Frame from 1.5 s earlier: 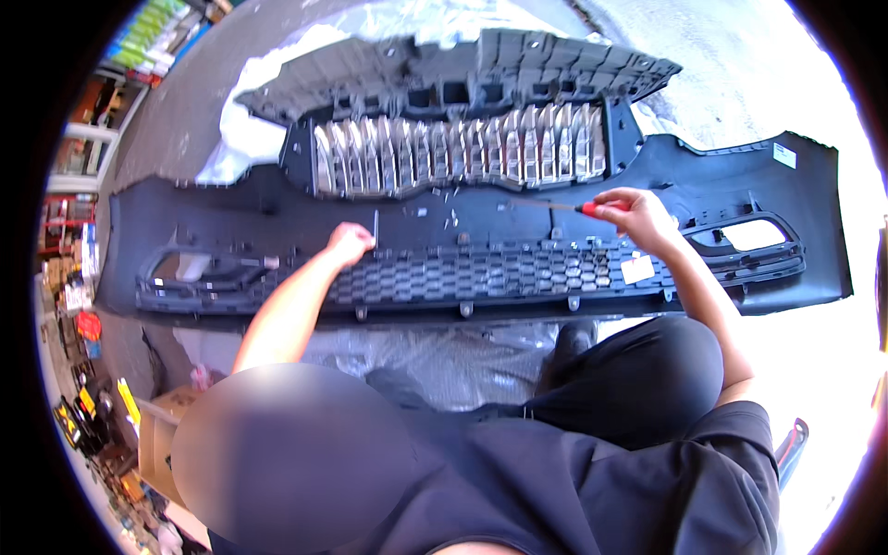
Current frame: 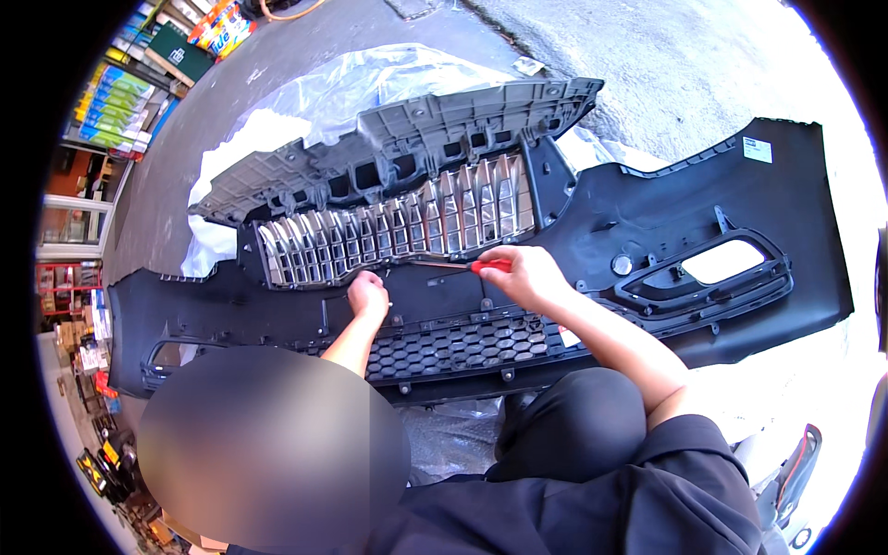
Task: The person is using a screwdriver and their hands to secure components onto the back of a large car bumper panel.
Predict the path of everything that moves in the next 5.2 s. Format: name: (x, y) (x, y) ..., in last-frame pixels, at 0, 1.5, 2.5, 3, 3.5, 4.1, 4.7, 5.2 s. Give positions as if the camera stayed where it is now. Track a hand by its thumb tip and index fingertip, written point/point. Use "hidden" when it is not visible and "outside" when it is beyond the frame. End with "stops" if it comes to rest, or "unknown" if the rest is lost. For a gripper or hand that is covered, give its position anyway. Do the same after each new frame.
red-handled screwdriver: (475, 266) (545, 223) (503, 151) (442, 123) (442, 130) (481, 121) (469, 118) (463, 141)
small metal screw: hidden (462, 198) (481, 169) hidden hidden hidden hidden hidden
left hand: (376, 283)/(375, 283) (457, 197)/(465, 196) (473, 170)/(483, 166) (477, 183)/(484, 181) (438, 247)/(447, 244) (416, 304)/(423, 300) (446, 329)/(449, 325) (458, 348)/(443, 321)
right hand: (483, 272)/(485, 262) (558, 238)/(556, 224) (531, 169)/(519, 159) (445, 128)/(449, 111) (440, 126)/(441, 109) (472, 116)/(493, 101) (473, 120)/(466, 99) (467, 137)/(462, 124)

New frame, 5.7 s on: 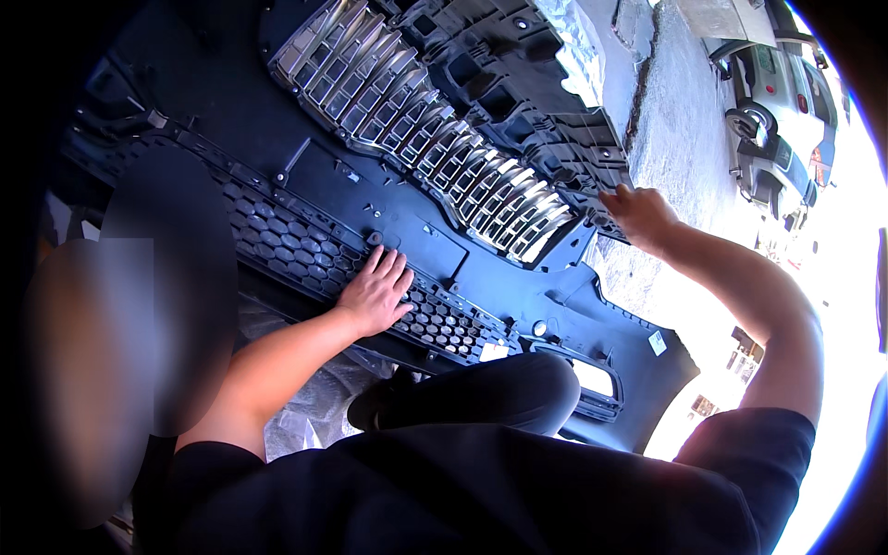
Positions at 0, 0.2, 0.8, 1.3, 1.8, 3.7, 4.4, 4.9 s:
red-handled screwdriver: (606, 203) (615, 208) (617, 210) (620, 202) (615, 204) (611, 189) (549, 285) (530, 226)
left hand: (410, 307)/(409, 270) (411, 308)/(410, 271) (411, 312)/(410, 274) (412, 313)/(411, 274) (410, 312)/(410, 273) (410, 264)/(406, 244) (380, 166)/(380, 164) (441, 110)/(445, 122)
right hand: (618, 212)/(608, 195) (611, 202)/(610, 208) (606, 196)/(616, 217) (611, 190)/(610, 191) (619, 210)/(611, 195) (613, 193)/(612, 191) (547, 288)/(549, 274) (530, 241)/(536, 226)

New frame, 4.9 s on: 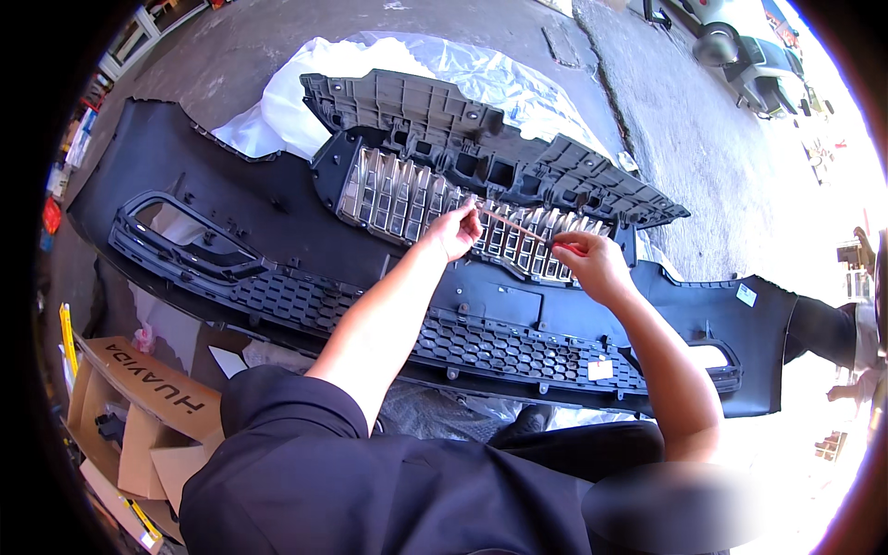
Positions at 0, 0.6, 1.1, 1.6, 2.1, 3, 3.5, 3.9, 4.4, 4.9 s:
red-handled screwdriver: (555, 244) (539, 211) (506, 192) (493, 166) (477, 152) (457, 143) (447, 140) (457, 135) (471, 142) (477, 145)
small metal screw: (475, 207) (475, 194) (463, 186) (465, 178) hidden hidden hidden hidden hidden hidden
left hand: (469, 201)/(476, 207) (466, 189)/(475, 189) (454, 182)/(463, 181) (455, 180)/(461, 174) (456, 181)/(462, 173) (455, 179)/(463, 171) (452, 176)/(459, 170) (455, 177)/(461, 172) (470, 175)/(472, 173) (464, 171)/(464, 171)
right hand: (558, 253)/(562, 243) (538, 216)/(543, 210) (504, 195)/(516, 194) (490, 171)/(499, 169) (484, 151)/(489, 150) (470, 145)/(464, 137) (458, 131)/(457, 128) (459, 129)/(460, 125) (468, 129)/(486, 136) (481, 132)/(497, 135)

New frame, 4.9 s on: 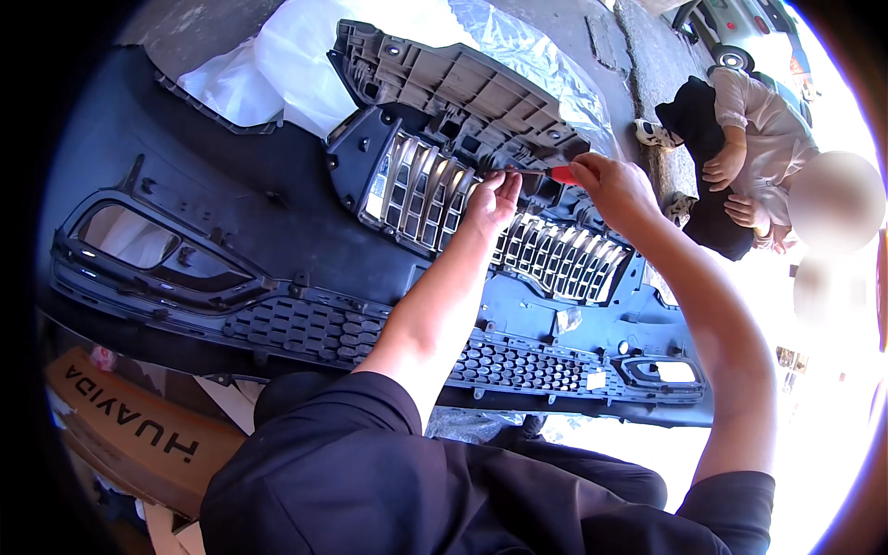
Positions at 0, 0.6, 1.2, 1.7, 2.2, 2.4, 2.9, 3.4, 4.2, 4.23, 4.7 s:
red-handled screwdriver: (558, 173) (558, 187) (553, 174) (551, 164) (555, 178) (541, 172) (542, 167) (545, 172) (541, 164) (540, 165) (536, 159)
right hand: (573, 166)/(578, 167) (576, 191)/(576, 181) (569, 169)/(575, 168) (561, 161)/(568, 159) (563, 167)/(579, 185) (547, 189)/(548, 160) (560, 184)/(553, 169) (551, 183)/(549, 173) (568, 170)/(552, 160) (568, 171)/(554, 162) (559, 171)/(542, 157)

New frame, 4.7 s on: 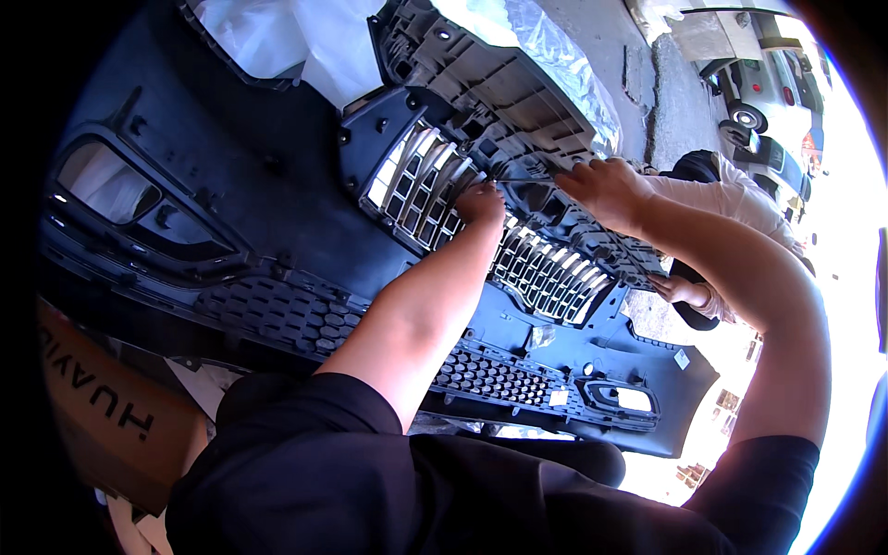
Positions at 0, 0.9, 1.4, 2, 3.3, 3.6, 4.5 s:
right hand: (574, 197)/(560, 178) (572, 179)/(567, 177) (579, 186)/(568, 177) (573, 184)/(566, 169) (571, 185)/(572, 168) (567, 186)/(587, 182) (565, 179)/(586, 188)

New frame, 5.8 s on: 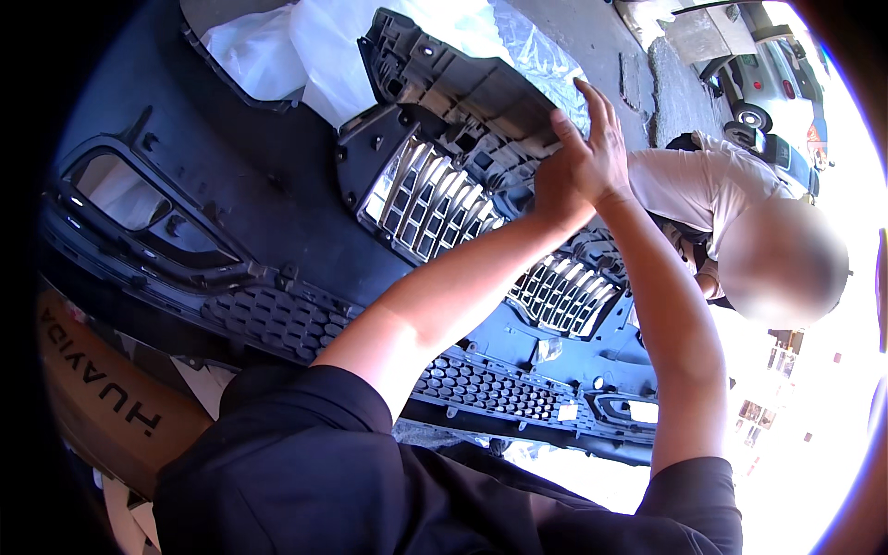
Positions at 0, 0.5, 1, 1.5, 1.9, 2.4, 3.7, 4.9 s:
left hand: (616, 165)/(603, 151) (604, 167)/(593, 158) (611, 170)/(605, 163) (600, 165)/(591, 158) (599, 163)/(587, 159) (593, 153)/(582, 153) (591, 154)/(579, 154) (570, 150)/(559, 145)
right hand: (561, 110)/(584, 84) (546, 133)/(570, 128) (548, 129)/(569, 135) (544, 123)/(569, 125) (545, 118)/(564, 119) (538, 111)/(558, 116) (536, 108)/(565, 102) (566, 123)/(585, 132)

